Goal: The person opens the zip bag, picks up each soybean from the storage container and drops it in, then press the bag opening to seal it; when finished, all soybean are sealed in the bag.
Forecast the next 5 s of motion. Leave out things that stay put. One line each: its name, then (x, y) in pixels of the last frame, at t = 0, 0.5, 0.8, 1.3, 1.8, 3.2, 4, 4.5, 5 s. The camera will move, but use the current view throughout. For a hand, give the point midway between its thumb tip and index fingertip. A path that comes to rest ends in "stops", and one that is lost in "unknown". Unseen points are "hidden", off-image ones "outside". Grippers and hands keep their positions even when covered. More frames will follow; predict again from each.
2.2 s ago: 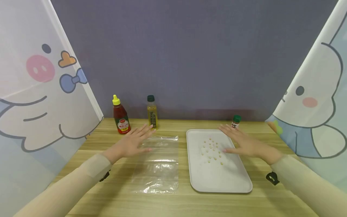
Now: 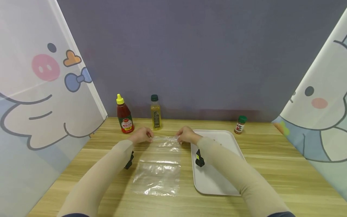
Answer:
clear plastic zip bag: (160, 165) (164, 159) (165, 155) (166, 159) (166, 160) (167, 162) stops
left hand: (150, 141) (152, 134) (154, 132) (157, 136) (159, 138) (169, 140) (170, 141) (171, 140) (172, 146)
right hand: (176, 141) (177, 134) (177, 131) (172, 134) (172, 137) (172, 140) (171, 140) (172, 140) (173, 138)

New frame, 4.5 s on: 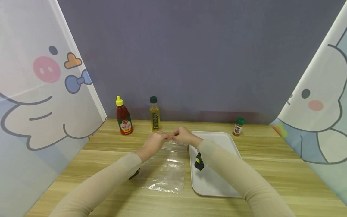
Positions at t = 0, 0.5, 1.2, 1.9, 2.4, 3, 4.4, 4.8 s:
left hand: (169, 141) (170, 147) (172, 157) (173, 157) (171, 150) (171, 151) (160, 144) (161, 144)
right hand: (170, 142) (172, 139) (173, 137) (173, 134) (175, 142) (180, 141) (179, 138) (199, 136)

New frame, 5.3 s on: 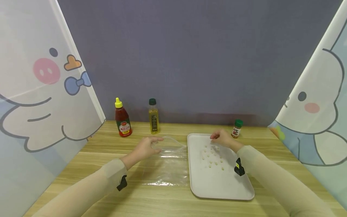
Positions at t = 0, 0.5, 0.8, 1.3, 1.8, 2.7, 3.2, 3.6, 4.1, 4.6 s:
small yellow soybean: (211, 144) (211, 144) (211, 144) (206, 135) (190, 131) (168, 140) hidden hidden hidden hidden
right hand: (213, 143) (213, 145) (213, 145) (208, 136) (190, 133) (167, 142) (181, 134) (204, 133) (217, 142) (216, 148)

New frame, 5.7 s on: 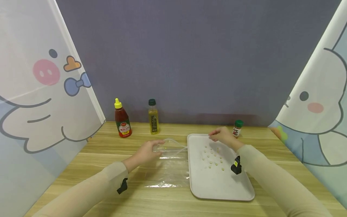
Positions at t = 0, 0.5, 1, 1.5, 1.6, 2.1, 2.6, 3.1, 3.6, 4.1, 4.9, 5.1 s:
small yellow soybean: (209, 136) (195, 134) (177, 137) (171, 142) (171, 142) hidden hidden hidden hidden hidden hidden hidden
small yellow soybean: (218, 148) (218, 148) (218, 148) (218, 148) (218, 148) (218, 148) (218, 148) (218, 148) (218, 148) (217, 148) (205, 135) (195, 133)
right hand: (211, 138) (196, 135) (177, 139) (170, 144) (170, 145) (178, 138) (195, 134) (212, 141) (221, 151) (219, 152) (206, 137) (196, 135)

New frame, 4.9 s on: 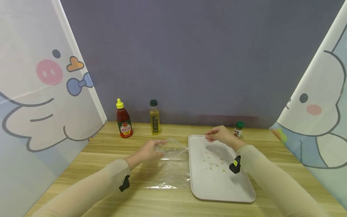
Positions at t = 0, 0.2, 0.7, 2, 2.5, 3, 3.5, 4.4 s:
small yellow soybean: (206, 136) (196, 134) (175, 138) hidden hidden hidden hidden hidden
small yellow soybean: (207, 148) (207, 148) (207, 148) (207, 148) (207, 148) (206, 147) (205, 144) (188, 134)
right hand: (207, 138) (197, 136) (174, 140) (197, 134) (208, 143) (207, 150) (206, 146) (188, 135)

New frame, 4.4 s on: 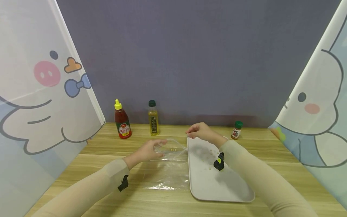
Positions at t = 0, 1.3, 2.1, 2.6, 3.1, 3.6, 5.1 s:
small yellow soybean: (211, 150) (211, 150) (211, 150) (210, 149) (211, 150) (209, 138) (169, 142)
right hand: (187, 136) (187, 138) (210, 147) (212, 153) (212, 153) (210, 139) (168, 145)

